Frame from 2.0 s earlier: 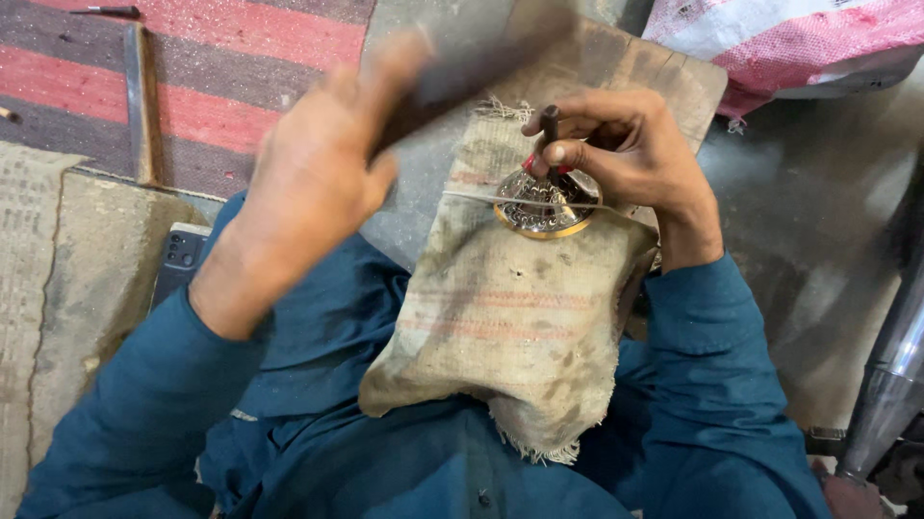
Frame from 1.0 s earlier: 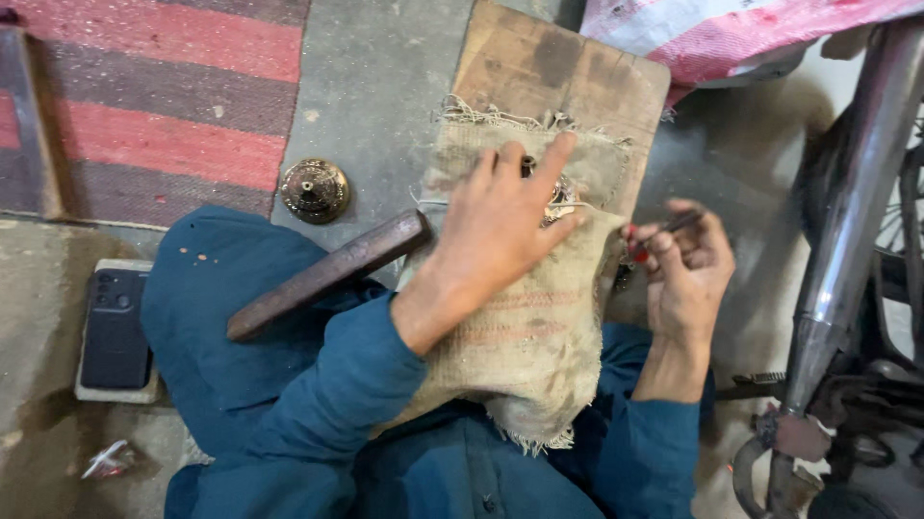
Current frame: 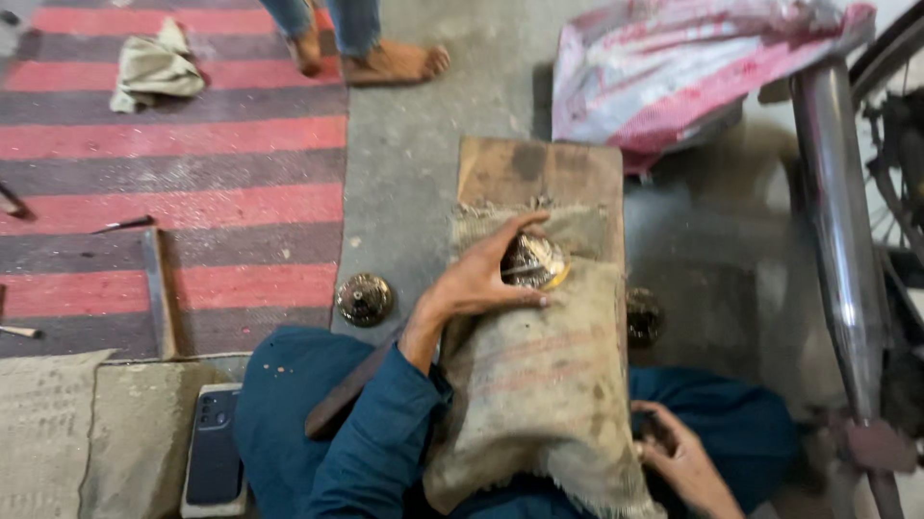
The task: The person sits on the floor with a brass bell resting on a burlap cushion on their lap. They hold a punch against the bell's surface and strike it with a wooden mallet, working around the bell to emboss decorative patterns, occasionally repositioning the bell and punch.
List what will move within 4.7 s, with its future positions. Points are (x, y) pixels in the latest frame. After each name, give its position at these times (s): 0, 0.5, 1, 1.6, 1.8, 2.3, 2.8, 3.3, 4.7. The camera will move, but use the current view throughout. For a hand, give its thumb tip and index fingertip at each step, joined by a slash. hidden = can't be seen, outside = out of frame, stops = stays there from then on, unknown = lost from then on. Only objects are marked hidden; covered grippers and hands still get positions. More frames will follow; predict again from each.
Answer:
dark wooden mallet: (354, 385) (354, 385) (354, 385) (350, 388) (329, 380) (341, 365) (351, 356) (409, 253) (409, 223)
small dark metal punch: (685, 363) (698, 406) (642, 261) (544, 222) (538, 227) (512, 231) stops
left hand: (544, 304)/(545, 214) (548, 310)/(550, 214) (522, 284)/(500, 204) (358, 426)/(330, 407) (337, 418)/(315, 395) (350, 394)/(330, 376) (373, 388)/(355, 368) (409, 304)/(392, 224) (405, 271)/(401, 194)
right hand: (626, 429)/(621, 399) (679, 396)/(685, 410) (634, 265)/(633, 241) (541, 227)/(532, 206) (535, 229)/(526, 209) (512, 242)/(503, 215) (514, 247)/(506, 219) (514, 246)/(506, 225) (517, 239)/(502, 212)

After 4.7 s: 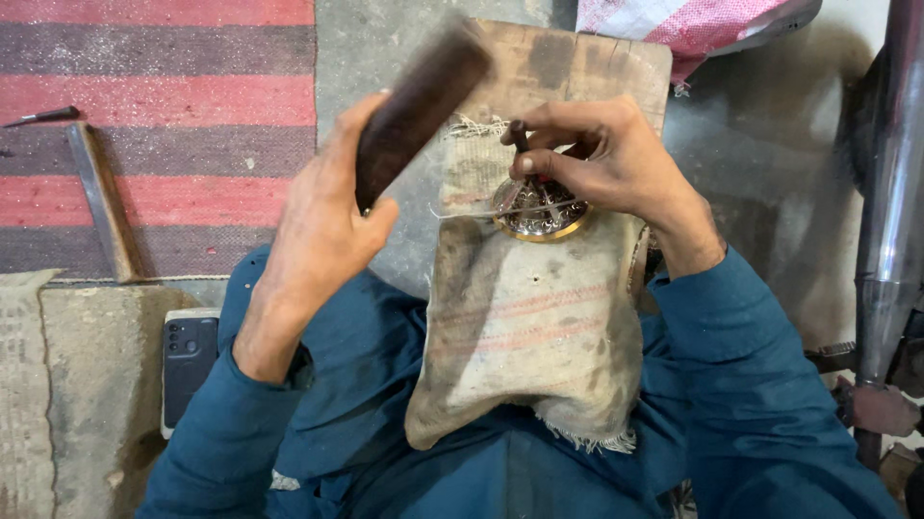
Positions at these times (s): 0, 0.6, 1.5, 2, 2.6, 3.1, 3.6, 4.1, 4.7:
dark wooden mallet: (393, 140) (393, 127) (394, 148) (386, 198) (387, 151) (388, 138) (423, 153) (420, 129) (419, 116)
left hand: (389, 197)/(382, 94) (390, 184)/(375, 82) (362, 189)/(394, 94) (435, 247)/(393, 172) (397, 202)/(360, 99) (394, 206)/(354, 99) (382, 206)/(402, 111) (396, 187)/(394, 85) (401, 180)/(404, 61)
right hand: (530, 161)/(514, 124) (528, 161)/(513, 127) (526, 162)/(508, 133) (532, 168)/(513, 143) stops

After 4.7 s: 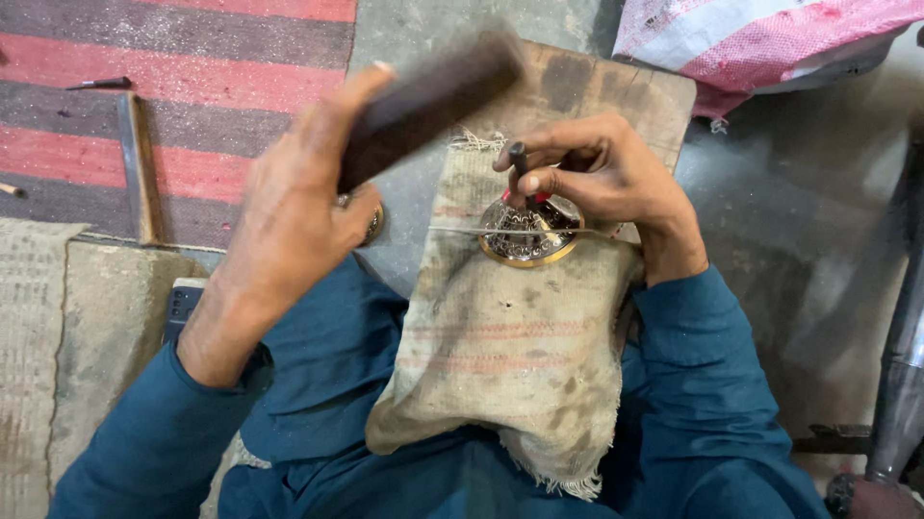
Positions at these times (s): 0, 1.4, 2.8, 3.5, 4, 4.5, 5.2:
dark wooden mallet: (393, 127) (327, 315) (360, 172) (348, 172) (363, 171) (376, 167) (366, 151)
small dark metal punch: (524, 179) (687, 224) (528, 178) stops
left hand: (382, 188)/(384, 70) (559, 277)/(583, 168) (383, 217)/(370, 122) (378, 215)/(369, 113) (381, 198)/(386, 110) (377, 192)/(396, 111) (374, 187)/(379, 91)
right hand: (520, 189)/(505, 164) (675, 225)/(687, 198) (526, 189)/(525, 156) (525, 182)/(521, 149) (528, 181)/(524, 149) (532, 185)/(524, 144) (527, 186)/(518, 154)

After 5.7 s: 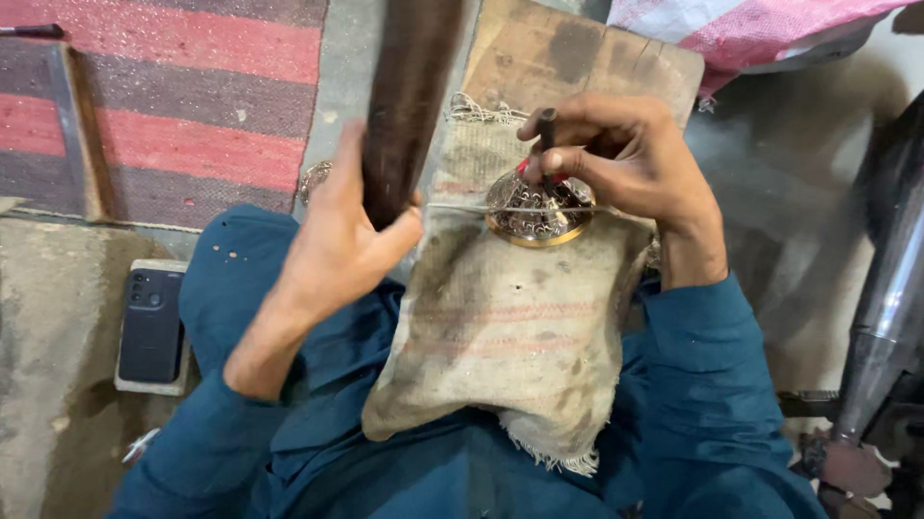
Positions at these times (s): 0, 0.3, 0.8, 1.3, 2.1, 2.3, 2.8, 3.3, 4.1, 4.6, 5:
dark wooden mallet: (399, 130) (423, 105) (412, 92) (437, 103) (433, 99) (428, 97) (424, 60) (329, 171) (312, 428) stops
small dark metal punch: (549, 148) (539, 155) (539, 148) (534, 148) (537, 150) (538, 147) (537, 144) (636, 104) (641, 210) (645, 279) (597, 280)
engraved conical brass bell: (539, 209) (539, 209) (539, 209) (539, 209) (539, 209) (539, 209) (539, 209) (539, 209) (540, 215) (543, 220) (511, 189)
left hand: (417, 208)/(394, 130) (389, 187)/(388, 70) (377, 167)/(373, 45) (369, 164)/(406, 61) (365, 142)/(401, 36) (363, 143)/(398, 35) (368, 135)/(403, 17) (300, 225)/(302, 151) (559, 155)/(532, 144) (537, 250)/(604, 142) (503, 251)/(496, 80)
right hand: (548, 161)/(537, 130) (540, 169)/(529, 138) (532, 161)/(524, 129) (529, 164)/(524, 127) (535, 159)/(524, 125) (533, 160)/(522, 127) (536, 156)/(526, 127) (642, 107)/(639, 85) outside (615, 260)/(613, 234) (590, 263)/(613, 219)

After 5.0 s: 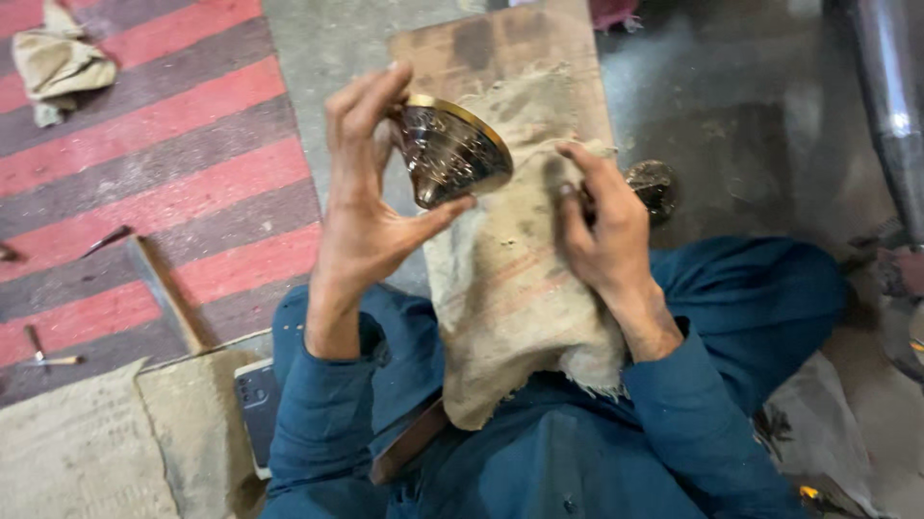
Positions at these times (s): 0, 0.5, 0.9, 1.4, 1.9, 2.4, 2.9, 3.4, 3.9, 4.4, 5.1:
small dark metal punch: (585, 202) (602, 200) (598, 196) (575, 145) (604, 178) (588, 184) (548, 113) (627, 144) (636, 116) (645, 85) (516, 107)
engraved conical brass bell: (450, 150) (393, 182) (440, 188) (486, 152) (507, 159) (500, 150) (503, 153) (517, 160) (505, 149) (500, 156) (504, 171)
thin pale string: (531, 144) (531, 144) (531, 144) (517, 170) (501, 199) (497, 191) (468, 146) (503, 150) (462, 172) stops
left hand: (481, 206)/(401, 82) (435, 235)/(338, 127) (449, 235)/(408, 135) (478, 160)/(492, 105) (515, 143)/(539, 116) (513, 192)/(495, 92) (494, 149)/(510, 100) (511, 176)/(505, 115) (517, 181)/(497, 104) (504, 198)/(487, 171) (411, 383)/(402, 375)
right hand: (573, 192)/(569, 145) (587, 188)/(576, 155) (581, 186)/(577, 139) (550, 152)/(542, 124) (579, 193)/(576, 180) (539, 191)/(545, 181) (511, 107)/(527, 101) (589, 124)/(591, 136) (617, 126)/(633, 135) (639, 83)/(637, 67) (514, 116)/(507, 95)

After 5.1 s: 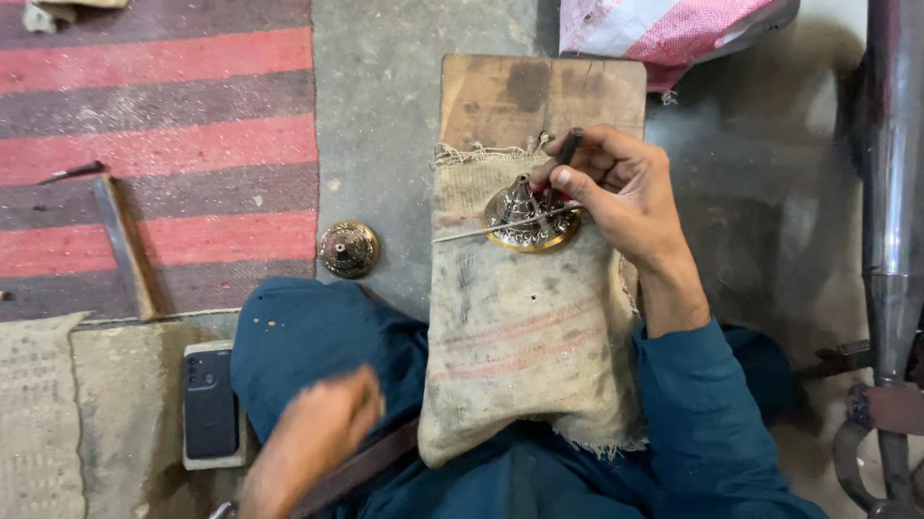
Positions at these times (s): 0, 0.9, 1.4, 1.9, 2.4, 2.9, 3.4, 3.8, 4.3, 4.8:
dark wooden mallet: (368, 463) (334, 290) (356, 185) (348, 161) (360, 158) (373, 166) (367, 165) (366, 172) (399, 185) (404, 178)
small dark metal punch: (560, 163) (525, 171) (521, 176) (524, 174) (522, 174) (523, 173) (523, 173) (534, 171) (525, 178) (526, 174)
left hand: (376, 405)/(368, 393) (370, 327)/(345, 268) (371, 218)/(382, 128) (378, 206)/(356, 104) (388, 202)/(376, 109) (370, 199)/(392, 115) (390, 205)/(391, 106) (375, 221)/(372, 123) (399, 233)/(385, 131) (390, 226)/(385, 126)
right hand: (555, 171)/(554, 148) (521, 181)/(517, 152) (522, 185)/(518, 157) (524, 181)/(518, 150) (526, 180)/(518, 150) (525, 178)/(517, 147) (525, 181)/(512, 148) (530, 181)/(516, 154) (529, 191)/(515, 160) (525, 181)/(515, 156)

